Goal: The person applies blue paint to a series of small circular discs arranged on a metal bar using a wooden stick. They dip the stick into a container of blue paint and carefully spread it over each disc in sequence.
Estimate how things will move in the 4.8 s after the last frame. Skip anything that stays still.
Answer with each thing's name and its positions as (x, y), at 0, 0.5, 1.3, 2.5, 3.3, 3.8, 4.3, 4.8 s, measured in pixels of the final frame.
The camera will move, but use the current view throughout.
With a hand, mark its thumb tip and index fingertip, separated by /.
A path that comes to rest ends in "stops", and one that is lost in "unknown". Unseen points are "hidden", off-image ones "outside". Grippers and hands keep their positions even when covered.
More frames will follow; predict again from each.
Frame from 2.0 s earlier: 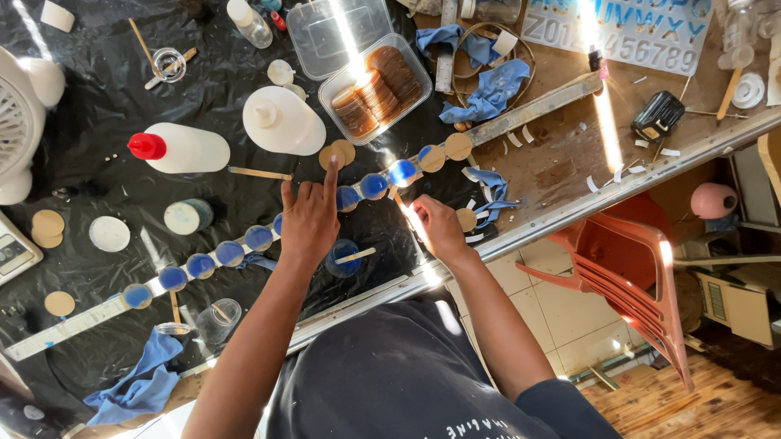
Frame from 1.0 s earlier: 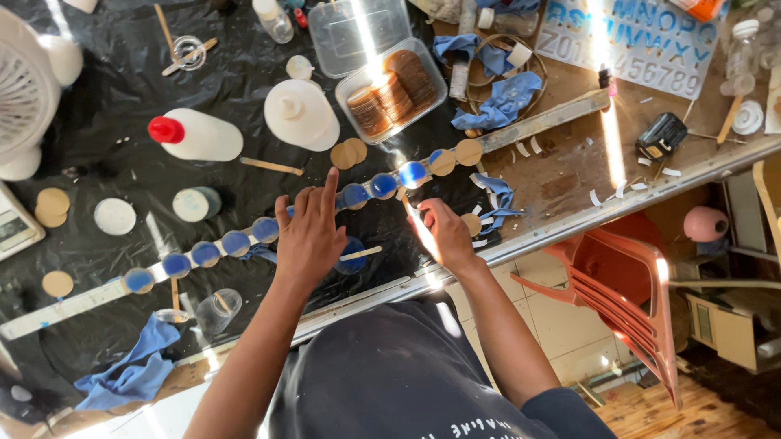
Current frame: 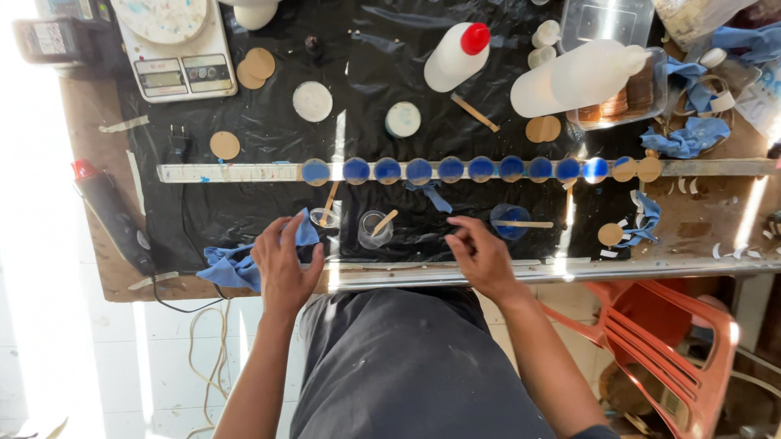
clear plastic cup: (376, 228) (376, 228) (378, 228) (356, 235) (341, 232) (334, 229) (315, 211) (312, 212)
wooden stir stick: (384, 222) (384, 222) (386, 225) (373, 228) (362, 221) (378, 212) (383, 179) (378, 175)
left hand: (320, 247)/(302, 216) (325, 250)/(316, 208) (377, 246)/(371, 212) (358, 247)/(348, 209) (341, 247)/(329, 211) (327, 243)/(320, 204) (315, 228)/(298, 187) (316, 226)/(294, 188)
right hand: (449, 241)/(449, 225) (405, 216)/(404, 206) (396, 218)/(392, 213) (378, 223)/(368, 217) (365, 218)/(361, 220) (391, 203)/(384, 209) (402, 174)/(394, 179) (394, 172)/(387, 171)

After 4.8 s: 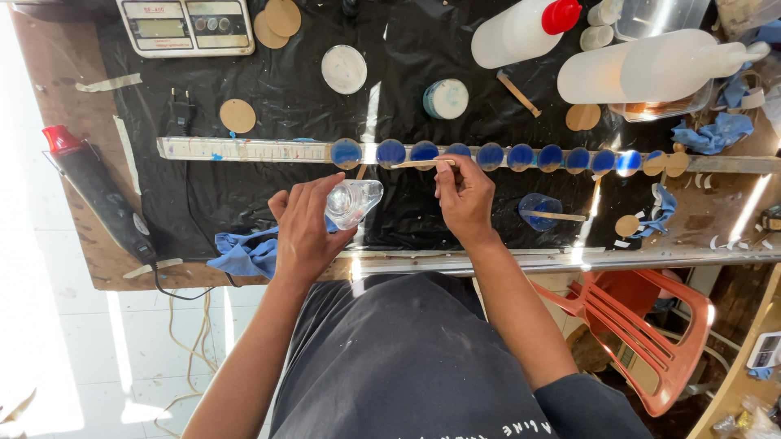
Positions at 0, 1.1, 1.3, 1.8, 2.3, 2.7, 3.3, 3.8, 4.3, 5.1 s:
clear plastic cup: (353, 202) (354, 206) (353, 207) (353, 207) (350, 206) (351, 206) (352, 207) (352, 208) (351, 209) (400, 228)
wooden stir stick: (422, 163) (428, 163) (427, 163) (427, 163) (416, 164) (415, 161) (428, 164) (431, 164) (431, 164) (440, 220)
left hand: (357, 218)/(340, 176) (356, 224)/(341, 179) (358, 224)/(341, 180) (357, 223)/(340, 181) (357, 222)/(338, 181) (357, 224)/(340, 181) (357, 226)/(340, 181) (359, 225)/(340, 182) (359, 227)/(340, 183) (399, 240)/(394, 197)
right hand: (446, 163)/(436, 161) (450, 162)/(440, 162) (450, 162)/(441, 160) (448, 162)/(440, 162) (437, 164)/(428, 161) (438, 163)/(428, 159) (451, 167)/(441, 164) (455, 166)/(446, 162) (455, 167)/(447, 163) (459, 223)/(450, 217)

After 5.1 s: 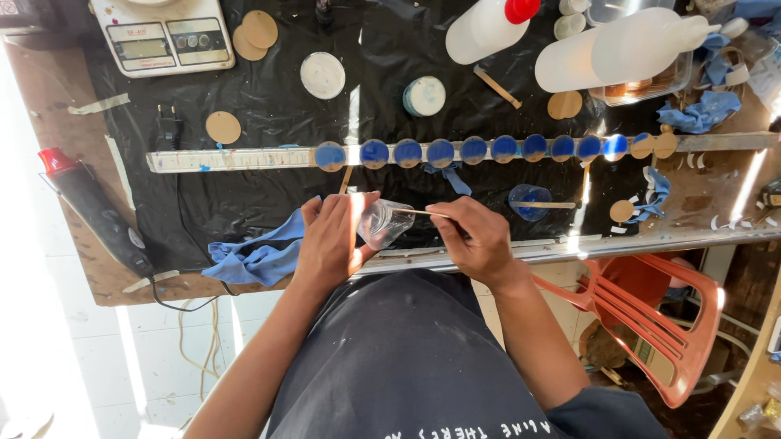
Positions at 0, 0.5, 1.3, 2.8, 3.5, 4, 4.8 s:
clear plastic cup: (383, 224) (392, 225) (413, 182) (417, 199) stops
wooden stir stick: (417, 212) (435, 212) (470, 163) (476, 160) (468, 161) stops
left hand: (384, 237)/(374, 194) (396, 243)/(386, 200) (413, 198)/(407, 155) (424, 209)/(408, 168) (423, 204)/(407, 168) stops
right hand: (436, 213)/(427, 209) (461, 201)/(450, 209) (497, 163)/(486, 164) (501, 159)/(491, 159) (492, 160)/(482, 159) stops

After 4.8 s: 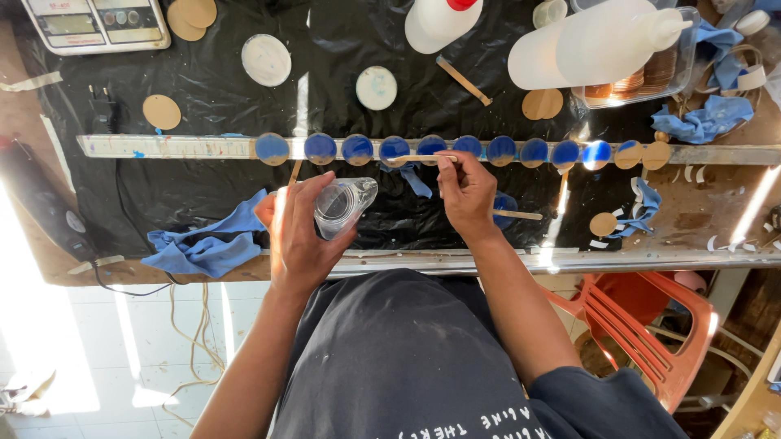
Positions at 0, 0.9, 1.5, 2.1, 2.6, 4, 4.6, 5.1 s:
clear plastic cup: (344, 205) (349, 206) (403, 215) (405, 199) (404, 188) (384, 196) (381, 198) (389, 205)
wooden stir stick: (421, 159) (422, 159) (448, 211) (465, 186) (471, 163) (471, 162) (463, 162) (482, 176)
left hand: (355, 215)/(329, 176) (361, 215)/(337, 177) (408, 221)/(399, 183) (400, 217)/(399, 176) (403, 202)/(396, 159) (392, 209)/(376, 170) (393, 211)/(374, 170) (399, 217)/(383, 175)
right hand: (446, 160)/(436, 157) (447, 160)/(440, 158) (464, 212)/(457, 204) (497, 180)/(484, 184) (493, 162)/(481, 168) (496, 164)/(487, 164) (484, 165)/(476, 162) (509, 179)/(496, 177)

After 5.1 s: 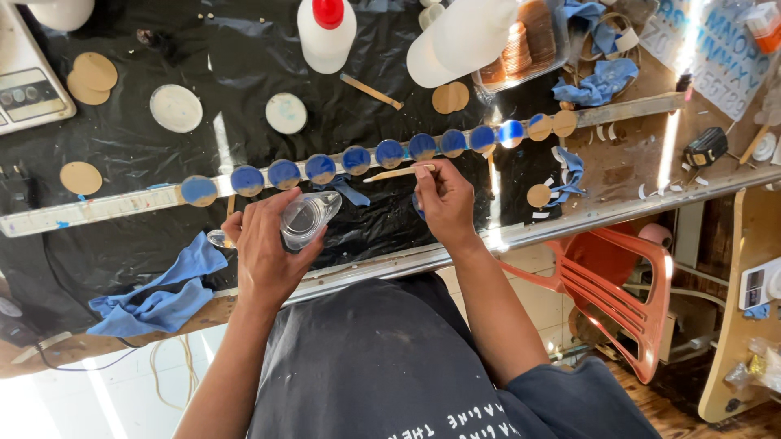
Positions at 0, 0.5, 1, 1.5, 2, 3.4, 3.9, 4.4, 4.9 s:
clear plastic cup: (309, 217) (324, 247) (337, 266) (354, 275) (411, 236) (430, 213) (427, 213) stops
wooden stir stick: (398, 173) (382, 234) (382, 263) (394, 282) (468, 235) (476, 209) (474, 214) stops
left hand: (324, 227)/(294, 190) (335, 258)/(315, 223) (342, 280)/(331, 243) (355, 293)/(352, 253) (397, 255)/(404, 216) (407, 231)/(419, 195) (402, 229)/(416, 193) stops
right hand: (423, 170)/(412, 171) (415, 224)/(402, 224) (405, 264)/(395, 258) (417, 284)/(409, 278) (492, 240)/(487, 234) (489, 207)/(485, 202) stops

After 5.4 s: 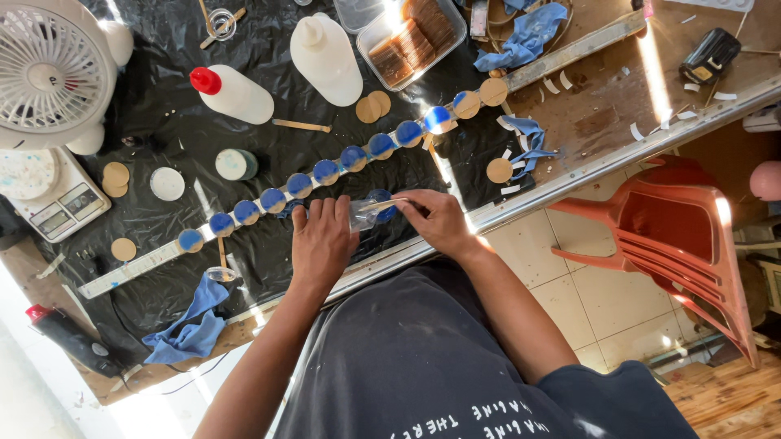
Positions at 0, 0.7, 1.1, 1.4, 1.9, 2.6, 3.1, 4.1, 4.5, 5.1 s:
clear plastic cup: (362, 215) (363, 215) (362, 216) (364, 216) (365, 215) (361, 215) (360, 216) (336, 242) stops
wooden stir stick: (382, 205) (380, 210) (392, 202) (377, 212) (378, 210) (399, 204) (392, 216) (332, 239) stops
left hand: (352, 236)/(342, 199) (353, 236)/(343, 200) (352, 238)/(341, 202) (354, 239)/(344, 203) (354, 238)/(343, 202) (355, 237)/(341, 202) (366, 235)/(345, 205) (332, 262)/(302, 221) (248, 299)/(216, 286) (199, 323)/(185, 311)
right hand: (397, 203)/(392, 197) (393, 211)/(387, 207) (411, 203)/(405, 198) (391, 211)/(385, 205) (392, 212)/(385, 206) (418, 211)/(412, 204) (414, 227)/(403, 217) (373, 240)/(366, 221) (412, 225)/(407, 210) (318, 264)/(320, 259)

